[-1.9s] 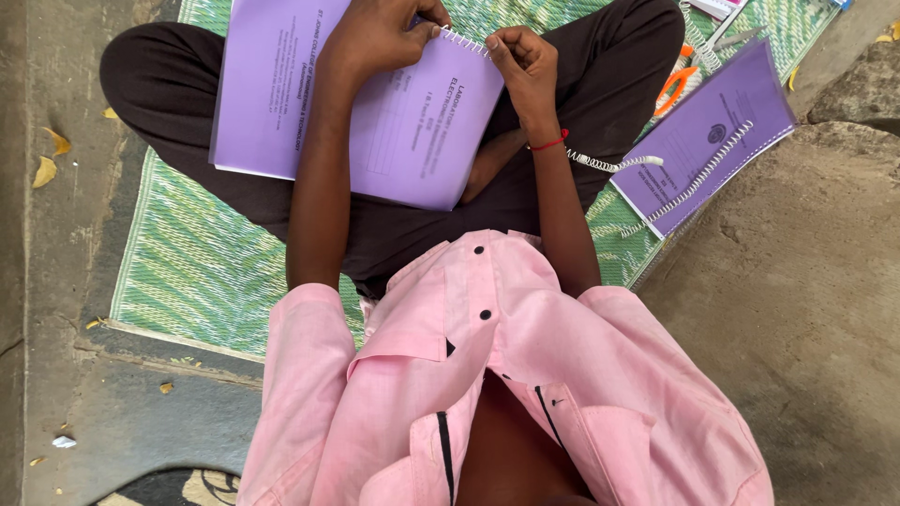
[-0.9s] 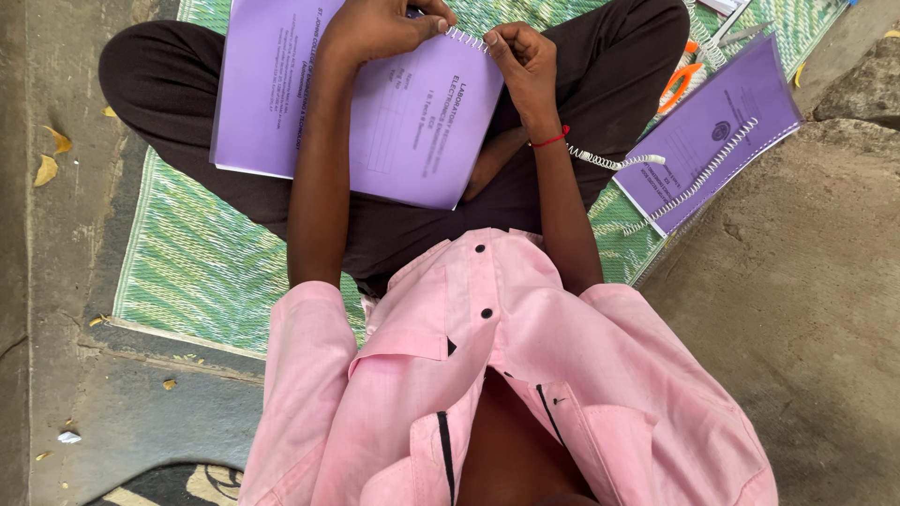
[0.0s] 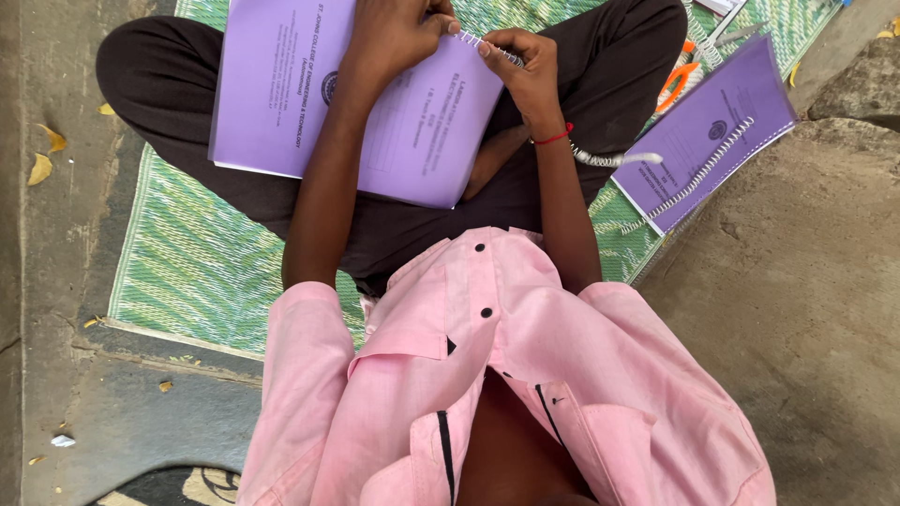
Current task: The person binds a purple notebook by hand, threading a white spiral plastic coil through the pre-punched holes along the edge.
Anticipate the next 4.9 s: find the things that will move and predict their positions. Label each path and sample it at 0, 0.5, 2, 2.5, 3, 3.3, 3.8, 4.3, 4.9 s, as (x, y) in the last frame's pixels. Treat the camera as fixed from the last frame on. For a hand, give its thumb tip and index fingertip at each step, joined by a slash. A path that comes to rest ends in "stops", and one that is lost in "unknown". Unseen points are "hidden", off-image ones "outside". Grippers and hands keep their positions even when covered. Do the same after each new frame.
white spiral binding coil: (575, 150) (571, 132) (571, 144) (571, 146) (571, 147) (572, 148) (555, 119) (551, 107) (557, 108)
left hand: (455, 22)/(446, 17) (452, 21)/(442, 18) (430, 26)/(448, 17) (426, 21)/(437, 16) (440, 23)/(441, 18) (427, 27)/(438, 17) (422, 20)/outside stops
right hand: (482, 47)/(480, 47) (486, 37)/(477, 48) (489, 38)/(488, 40) (488, 39)/(487, 40) (488, 40)/(488, 41) (489, 41)/(488, 42) (446, 35)/(445, 23) stops

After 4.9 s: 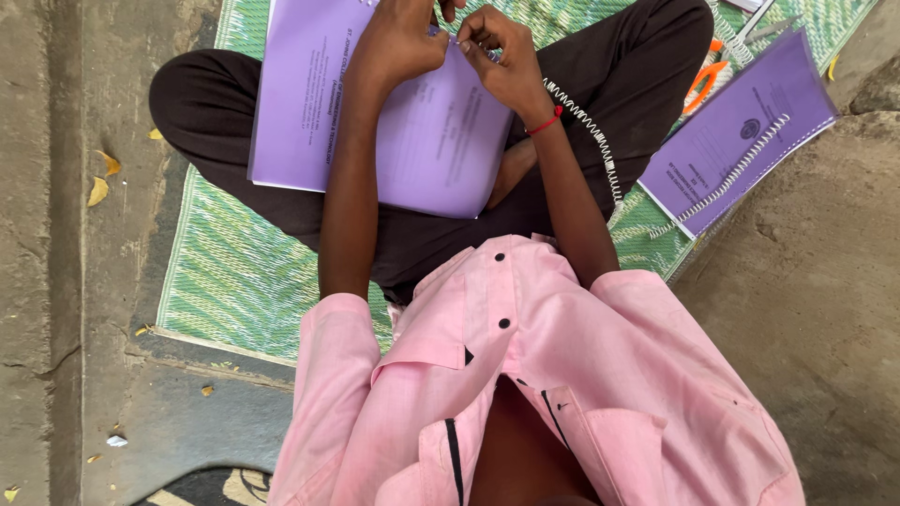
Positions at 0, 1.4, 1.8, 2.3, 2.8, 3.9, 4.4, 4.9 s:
purple notebook: (385, 104) (394, 103) (389, 101) (406, 103) (387, 93) (374, 96) stops
white spiral binding coil: (575, 110) (599, 130) (609, 164) (603, 153) (601, 158) stops
right hand: (459, 42)/(463, 37) (478, 51)/(489, 61) (499, 45)/(516, 71) (499, 43)/(503, 69) (495, 49)/(498, 65) (494, 48)/(493, 62) stops

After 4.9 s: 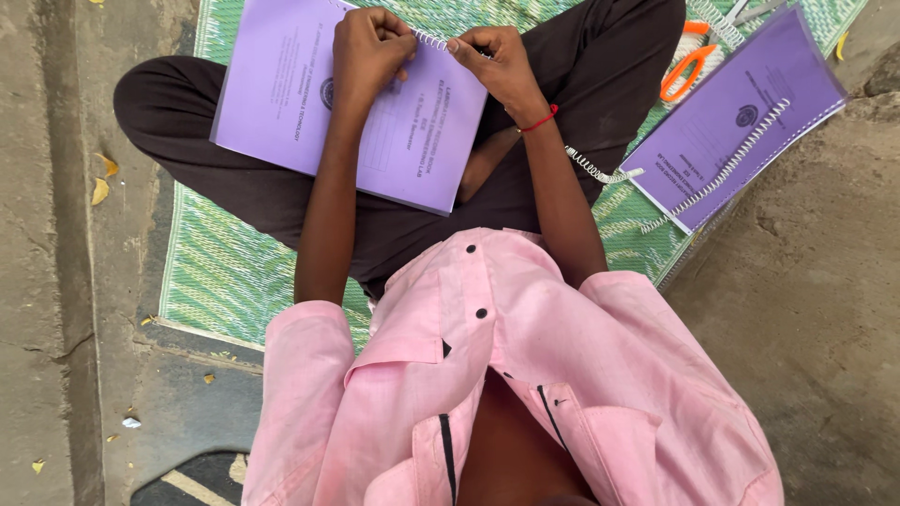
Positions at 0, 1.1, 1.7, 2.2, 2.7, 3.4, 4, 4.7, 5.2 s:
purple notebook: (333, 94) (337, 92) (342, 88) (339, 89) (340, 88) (340, 87) (341, 87) (360, 94) (358, 96)
white spiral binding coil: (571, 152) (571, 152) (573, 150) (572, 149) (573, 148) (570, 146) (572, 150) (564, 143) (557, 139)
left hand: (408, 39)/(406, 38) (419, 36)/(408, 34) (419, 30)/(408, 30) (423, 33)/(411, 35) (423, 30)/(409, 38) (419, 31)/(403, 33) (416, 25)/(404, 24) (408, 26)/(407, 18) (419, 29)/(413, 23)

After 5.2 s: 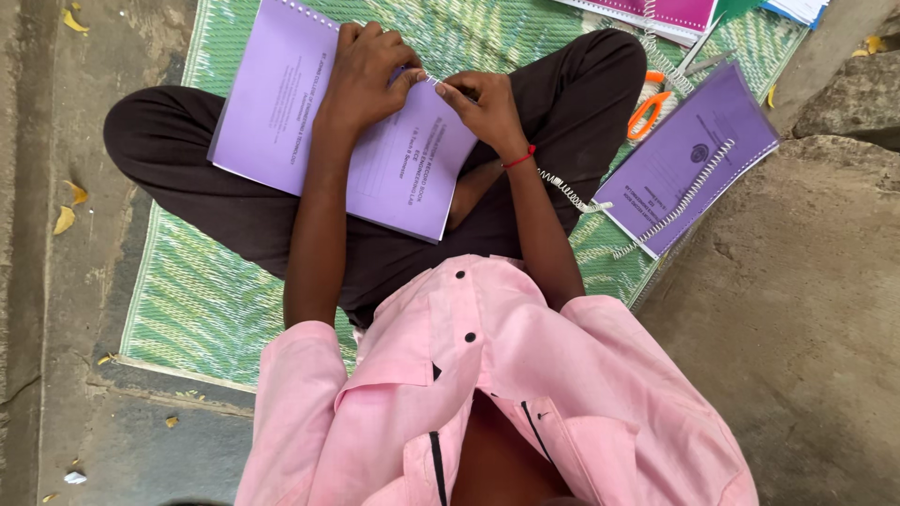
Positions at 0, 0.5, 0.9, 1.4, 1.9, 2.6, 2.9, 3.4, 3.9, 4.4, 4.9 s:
white spiral binding coil: (544, 174) (550, 175) (546, 191) (513, 177) (546, 165) (538, 157) (540, 162) (531, 146) (530, 140) (531, 144) (577, 148)
right hand: (439, 87)/(442, 83) (448, 86)/(461, 100) (442, 88)/(450, 94) (451, 92)/(461, 103) (452, 98)/(462, 106) (448, 95)/(456, 104) (449, 95)/(453, 90) (447, 91)/(445, 76) (439, 95)/(443, 90) (439, 96)/(445, 90) (466, 98)/(470, 87)

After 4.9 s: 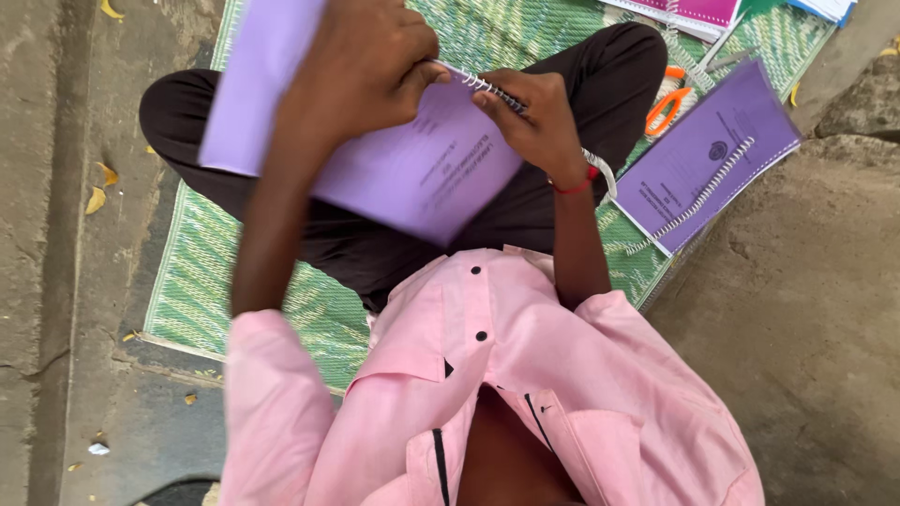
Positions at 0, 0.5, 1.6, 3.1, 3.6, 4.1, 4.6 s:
purple notebook: (373, 134) (336, 193) (352, 161) stops
white spiral binding coil: (585, 153) (533, 137) (522, 114) (535, 130) (538, 137) (538, 140) (544, 135)
left hand: (435, 78)/(412, 72) (369, 133)/(375, 129) (380, 100)/(387, 85) (388, 89)/(398, 84) (390, 91)/(398, 87) (400, 97)/(402, 88) (405, 104)/(405, 88)
right hand: (474, 98)/(479, 87) (404, 150)/(412, 144) (409, 99)/(410, 89) (446, 102)/(449, 104) (448, 102)/(454, 109) (448, 102)/(449, 105) (454, 109)/(461, 109)

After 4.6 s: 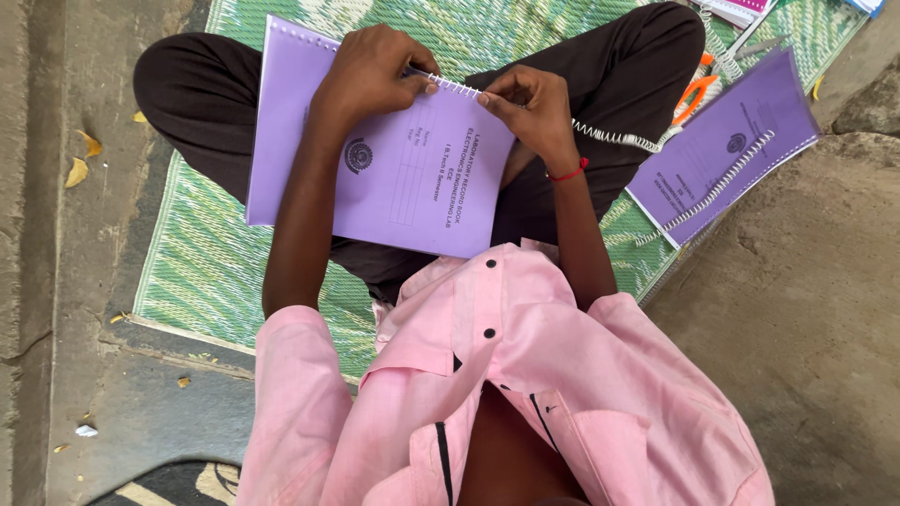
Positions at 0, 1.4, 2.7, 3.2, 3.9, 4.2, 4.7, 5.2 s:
purple notebook: (382, 146) (386, 146) (385, 150) (391, 150) (386, 148) (384, 141) (391, 149) (404, 144)
white spiral binding coil: (578, 126) (599, 170) (558, 122) (572, 114) (546, 119) (547, 127) (554, 124) (538, 119)
left hand: (434, 88)/(435, 71) (442, 84)/(436, 78) (445, 84)/(438, 75) (440, 86)/(441, 73) (445, 94)/(449, 77) (516, 123)/(511, 109) (521, 119)/(518, 105) (525, 118)/(522, 111)
right hand: (484, 95)/(491, 94) (518, 98)/(522, 101) (533, 119)/(538, 107) (548, 113)/(559, 109) (526, 118)/(527, 106) (523, 120)/(527, 110) (529, 120)/(531, 110) (530, 127)/(541, 110)

